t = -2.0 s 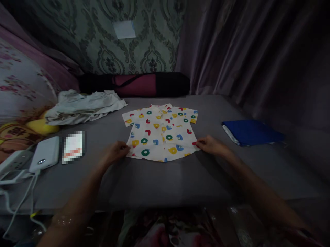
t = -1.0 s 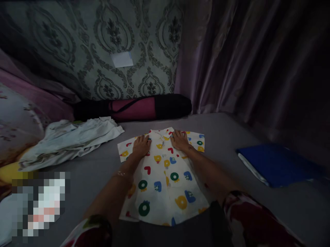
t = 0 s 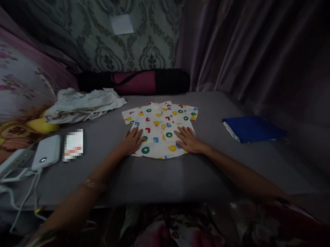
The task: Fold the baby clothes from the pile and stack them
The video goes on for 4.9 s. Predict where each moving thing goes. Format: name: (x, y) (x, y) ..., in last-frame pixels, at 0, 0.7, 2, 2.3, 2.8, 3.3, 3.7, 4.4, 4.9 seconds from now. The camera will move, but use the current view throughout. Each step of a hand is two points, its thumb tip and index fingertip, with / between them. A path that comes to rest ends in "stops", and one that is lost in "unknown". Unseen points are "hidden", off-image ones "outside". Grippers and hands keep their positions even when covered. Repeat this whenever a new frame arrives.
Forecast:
left hand: (143, 138)/(142, 130) (167, 155)/(173, 155) (197, 111)/(197, 111) (186, 101)/(186, 102) (166, 105)/(166, 106) (166, 112)/(164, 105) (180, 141)/(180, 133) (178, 146)/(176, 136) (178, 147)/(175, 137)
right hand: (177, 141)/(174, 132) (185, 136)/(180, 138) (192, 138)/(192, 140) (191, 139)/(190, 138) (190, 144)/(182, 142) (183, 142)/(179, 144) (176, 120)/(174, 116) (165, 112)/(168, 108) (163, 109)/(167, 104)

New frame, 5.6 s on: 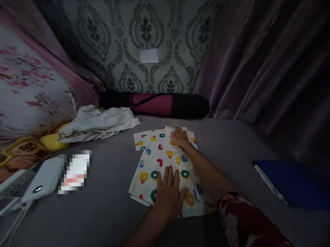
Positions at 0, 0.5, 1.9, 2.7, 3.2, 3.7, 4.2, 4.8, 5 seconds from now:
left hand: (184, 188)/(178, 170) (185, 188)/(178, 170) (182, 185)/(176, 172) (165, 174)/(166, 166) (144, 170)/(141, 166) (140, 171)/(138, 169) (139, 172)/(138, 171) (140, 172)/(140, 173) (143, 171)/(142, 172)
right hand: (170, 133)/(174, 128) (163, 133)/(163, 128) (183, 145)/(185, 139) (188, 179)/(190, 165) (186, 206)/(181, 192) (151, 162)/(155, 151) (145, 138)/(150, 133) (134, 141)/(133, 139) (141, 134)/(141, 136)

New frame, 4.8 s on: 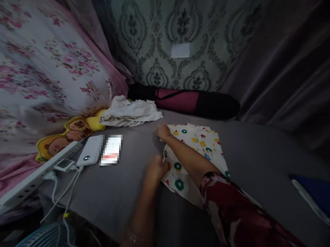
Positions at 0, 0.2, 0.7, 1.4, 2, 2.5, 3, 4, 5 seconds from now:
white baby shirt with colorful print: (193, 159) (192, 162) (202, 166) stops
left hand: (165, 162)/(165, 163) (169, 162)/(167, 162) (182, 168)/(181, 164) (185, 173)/(186, 162) (189, 186)/(184, 161) (188, 177)/(185, 163) (188, 183)/(185, 163) (175, 154)/(175, 153) (174, 155)/(176, 154)
right hand: (159, 133)/(157, 131) (167, 128)/(166, 129) (194, 130)/(193, 129) (193, 136)/(190, 135) (181, 130)/(183, 126) (181, 129)/(182, 125) (185, 130)/(186, 125) (183, 132)/(185, 127) (167, 186)/(169, 168)

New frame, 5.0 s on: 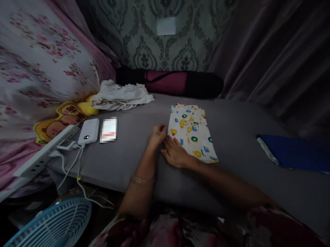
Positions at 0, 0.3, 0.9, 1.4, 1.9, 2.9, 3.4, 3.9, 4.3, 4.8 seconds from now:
white baby shirt with colorful print: (190, 132) (190, 132) (190, 132) (190, 133) (191, 132) (188, 126) stops
left hand: (166, 127)/(168, 127) (175, 134)/(177, 132) (184, 151)/(181, 150) (171, 155)/(179, 151) (169, 148)/(175, 146) (170, 134)/(167, 134) (186, 140)/(189, 131) (187, 140)/(186, 131) (184, 139)/(181, 129) (182, 138)/(177, 129)
right hand: (161, 150)/(162, 138) (180, 146)/(172, 141) (196, 159)/(191, 148) (209, 164)/(198, 155) (216, 158)/(206, 149) (212, 141)/(210, 138) (190, 144)/(187, 134) (192, 143)/(188, 134) (197, 141)/(194, 132) (200, 140)/(199, 132)

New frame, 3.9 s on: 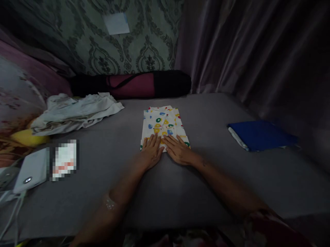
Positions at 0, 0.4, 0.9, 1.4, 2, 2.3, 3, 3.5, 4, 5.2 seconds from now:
white baby shirt with colorful print: (164, 128) (164, 128) (164, 128) (164, 128) (163, 126) (164, 126) (167, 148) (166, 140) stops
left hand: (162, 147)/(161, 136) (159, 147)/(155, 135) (157, 146)/(151, 136) (164, 152)/(165, 148) (146, 149)/(157, 142) (142, 148)/(151, 140) (143, 161)/(145, 160) (148, 131)/(149, 131) (147, 131)/(147, 132) (162, 134)/(160, 127)
right hand: (167, 150)/(162, 140) (172, 146)/(169, 136) (175, 144)/(174, 134) (167, 154)/(162, 143) (188, 143)/(175, 136) (191, 142)/(178, 136) (198, 158)/(190, 159) (184, 128)/(182, 129) (183, 127)/(183, 128) (164, 135)/(162, 127)

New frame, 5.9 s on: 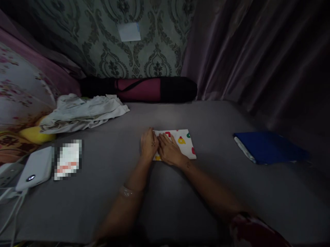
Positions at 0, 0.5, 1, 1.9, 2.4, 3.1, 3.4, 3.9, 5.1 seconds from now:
left hand: (154, 133)/(155, 128) (159, 135)/(162, 129) (163, 139)/(161, 132) (163, 139)/(155, 132) (158, 138)/(153, 133) (136, 127)/(144, 128) (134, 127)/(143, 127) (134, 127)/(143, 127) (160, 137)/(163, 132)
right hand: (160, 145)/(159, 135) (165, 141)/(164, 132) (167, 141)/(167, 132) (173, 138)/(178, 130) (179, 136)/(183, 130) (164, 141)/(166, 133) (160, 140)/(163, 132) (153, 141)/(157, 133) (162, 145)/(163, 136)

